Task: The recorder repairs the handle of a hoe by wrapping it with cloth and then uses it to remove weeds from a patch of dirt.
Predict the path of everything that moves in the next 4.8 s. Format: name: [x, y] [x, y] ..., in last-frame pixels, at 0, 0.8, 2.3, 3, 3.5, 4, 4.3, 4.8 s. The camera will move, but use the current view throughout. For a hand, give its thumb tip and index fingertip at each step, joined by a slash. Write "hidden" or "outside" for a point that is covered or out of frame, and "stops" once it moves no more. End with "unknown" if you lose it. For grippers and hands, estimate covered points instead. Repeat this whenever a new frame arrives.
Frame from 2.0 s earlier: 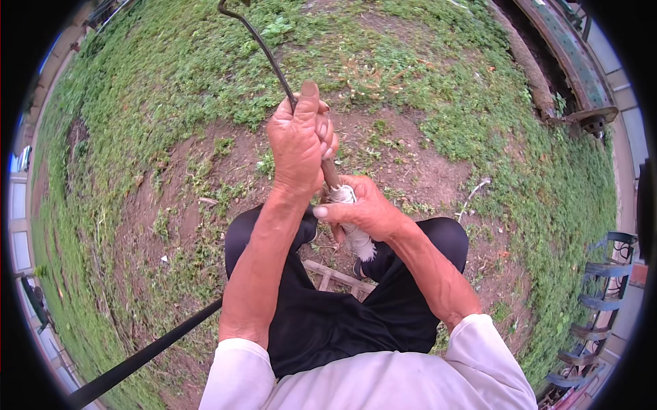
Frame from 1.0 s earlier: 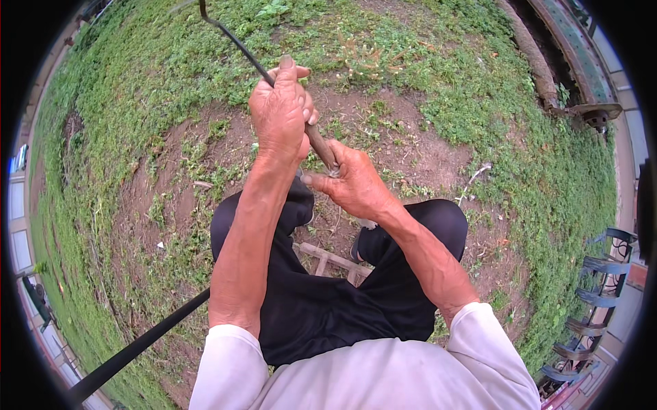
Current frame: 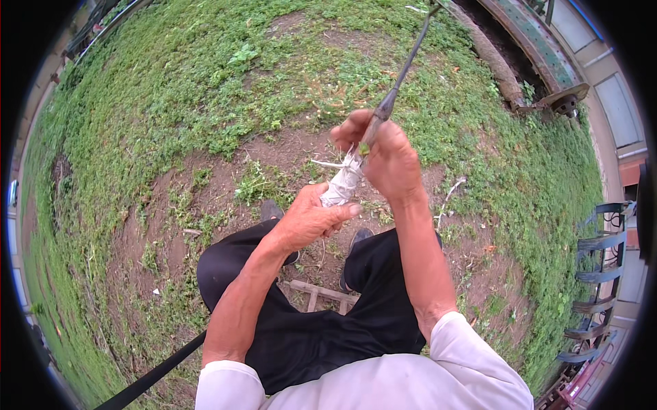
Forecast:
small hand hoe with cloth-wrapped handle: [384, 110] [406, 137] [380, 145] [381, 146] [389, 142] [393, 150] [394, 154] [392, 145]
left hand: [360, 211]/[347, 208] [342, 205]/[321, 202] [360, 222]/[344, 222] [371, 225]/[353, 229] [366, 218]/[356, 206] [360, 228]/[350, 214] [340, 217]/[331, 202] [375, 238]/[369, 231]
right hand: [387, 114]/[364, 114] [417, 107]/[394, 122] [380, 115]/[365, 135] [380, 122]/[368, 140] [394, 116]/[382, 131] [393, 125]/[383, 141] [396, 132]/[385, 146] [395, 119]/[387, 138]

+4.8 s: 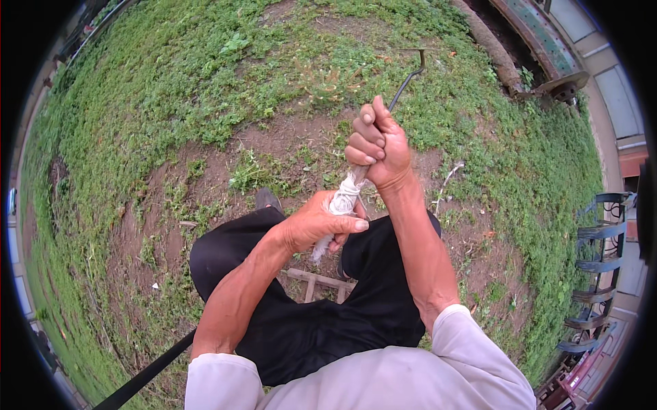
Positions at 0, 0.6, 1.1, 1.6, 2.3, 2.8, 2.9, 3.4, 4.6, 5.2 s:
small hand hoe with cloth-wrapped handle: [380, 127] [381, 138] [379, 140] [382, 140] [379, 143] [369, 137] [367, 141] [365, 132] [402, 202] [409, 173]
left hand: [365, 224]/[360, 217] [350, 207]/[340, 192] [364, 216]/[356, 215] [362, 215]/[356, 202] [337, 202]/[331, 191] [367, 205]/[358, 201] [362, 210]/[354, 205] [351, 206]/[347, 198] [320, 230]/[312, 202] [315, 239]/[307, 210]
right hand: [382, 100]/[374, 120] [385, 112]/[372, 129] [379, 119]/[369, 136] [383, 118]/[374, 134] [376, 120]/[365, 137] [365, 110]/[359, 128] [362, 114]/[355, 132] [353, 117]/[347, 136] [401, 201]/[402, 209] [408, 173]/[411, 182]

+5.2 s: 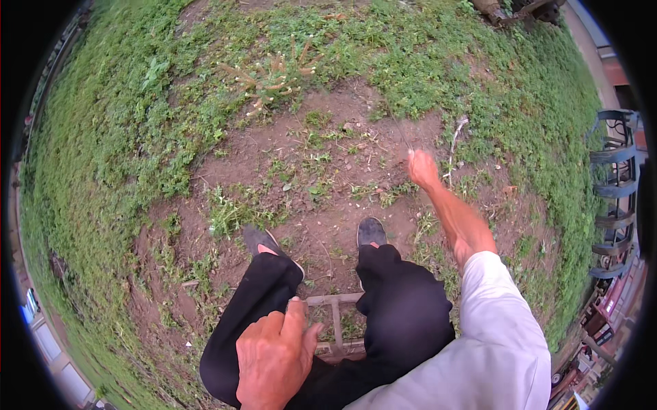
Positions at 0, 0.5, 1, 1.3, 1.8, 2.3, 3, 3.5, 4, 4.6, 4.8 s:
small hand hoe with cloth-wrapped handle: [411, 151] [412, 183] [418, 170] [443, 232] [394, 170] [413, 192] [444, 219] [453, 157] [450, 279] [468, 171] [464, 201]
thin pale stick: [450, 166] [450, 166] [450, 166] [450, 166] [450, 166] [450, 166] [450, 166] [475, 144] [520, 233] stops
left hand: [321, 335]/[299, 304] [319, 341]/[301, 312] [330, 330]/[312, 299] [337, 339]/[324, 309] [339, 325]/[325, 294] [342, 330]/[329, 302] [341, 331]/[329, 302] [337, 319]/[322, 293] [330, 325]/[316, 299] [320, 309]/[307, 287] [325, 307]/[312, 285]
right hand: [409, 151]/[415, 159] [412, 186]/[417, 192] [423, 177]/[426, 182] [442, 233]/[444, 240] [399, 173]/[404, 180] [413, 196]/[419, 202] [442, 222]/[442, 230] [446, 160]/[446, 170] [452, 277]/[449, 286] [466, 169]/[465, 180] [460, 204]/[459, 212]

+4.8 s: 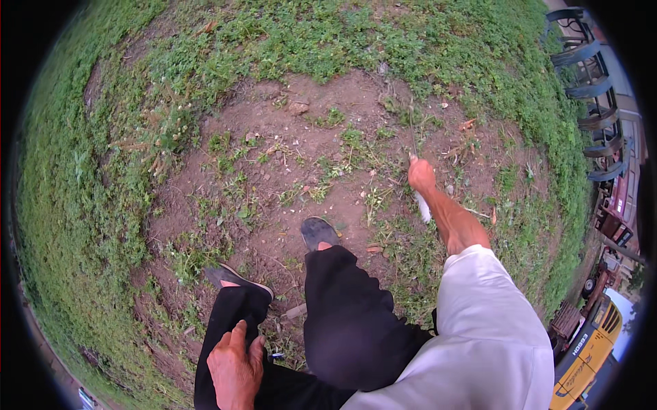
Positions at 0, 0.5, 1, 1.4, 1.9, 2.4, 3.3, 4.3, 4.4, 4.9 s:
small hand hoe with cloth-wrapped handle: [416, 156] [411, 214] [394, 234] [407, 186] [390, 246] [366, 129] [343, 100] [338, 119] [337, 140] [343, 97]
left hand: [262, 341]/[244, 324] [266, 344]/[249, 327] [264, 346]/[245, 328] [263, 345]/[245, 327] [265, 349]/[246, 330] [260, 351]/[239, 334] [262, 351]/[241, 333] [260, 356]/[240, 337] [255, 357]/[239, 336] [266, 355]/[244, 335]
right hand: [412, 160]/[415, 169] [409, 219]/[409, 226] [393, 236]/[397, 243] [404, 191]/[406, 201] [389, 247]/[396, 254] [367, 131]/[368, 141] [340, 101]/[343, 107] [334, 120]/[339, 126] [335, 143]/[339, 147] [333, 105]/[337, 109]

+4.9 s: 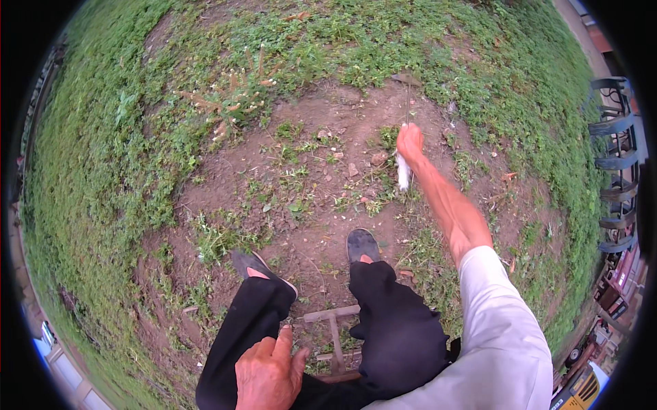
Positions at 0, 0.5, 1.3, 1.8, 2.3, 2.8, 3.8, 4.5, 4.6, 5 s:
small hand hoe with cloth-wrapped handle: [407, 125] [381, 171] [342, 175] [331, 158] [355, 110] [331, 211] [321, 127] [311, 161] [311, 121] [322, 212]
left hand: [305, 356]/[285, 333] [310, 356]/[291, 332] [312, 355]/[293, 331] [314, 360]/[298, 337] [307, 358]/[294, 340] [313, 364]/[296, 345] [312, 368]/[295, 346] stops
right hand: [396, 129]/[397, 135] [378, 173]/[380, 177] [343, 175]/[347, 179] [332, 162]/[337, 166] [347, 114]/[352, 119] [331, 213]/[336, 214] [318, 131]/[324, 134] [307, 167]/[314, 170] [308, 129]/[314, 132] [322, 216]/[327, 214]

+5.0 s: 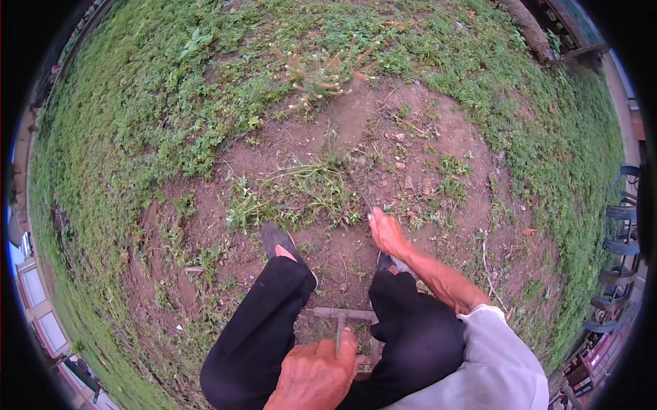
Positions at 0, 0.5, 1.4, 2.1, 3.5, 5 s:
small hand hoe with cloth-wrapped handle: [372, 212] [350, 194] [422, 200] [457, 202] [481, 225] [481, 239]
left hand: [354, 361]/[347, 337] [366, 360]/[355, 334] [361, 358]/[355, 336] [368, 356]/[362, 329] [340, 335]/[327, 312] [355, 326]/[341, 310]
right hand: [371, 216]/[376, 216] [351, 203]/[357, 203] [422, 204]/[424, 207] [457, 203]/[455, 209] [475, 220]/[472, 227] [482, 238]/[476, 243]

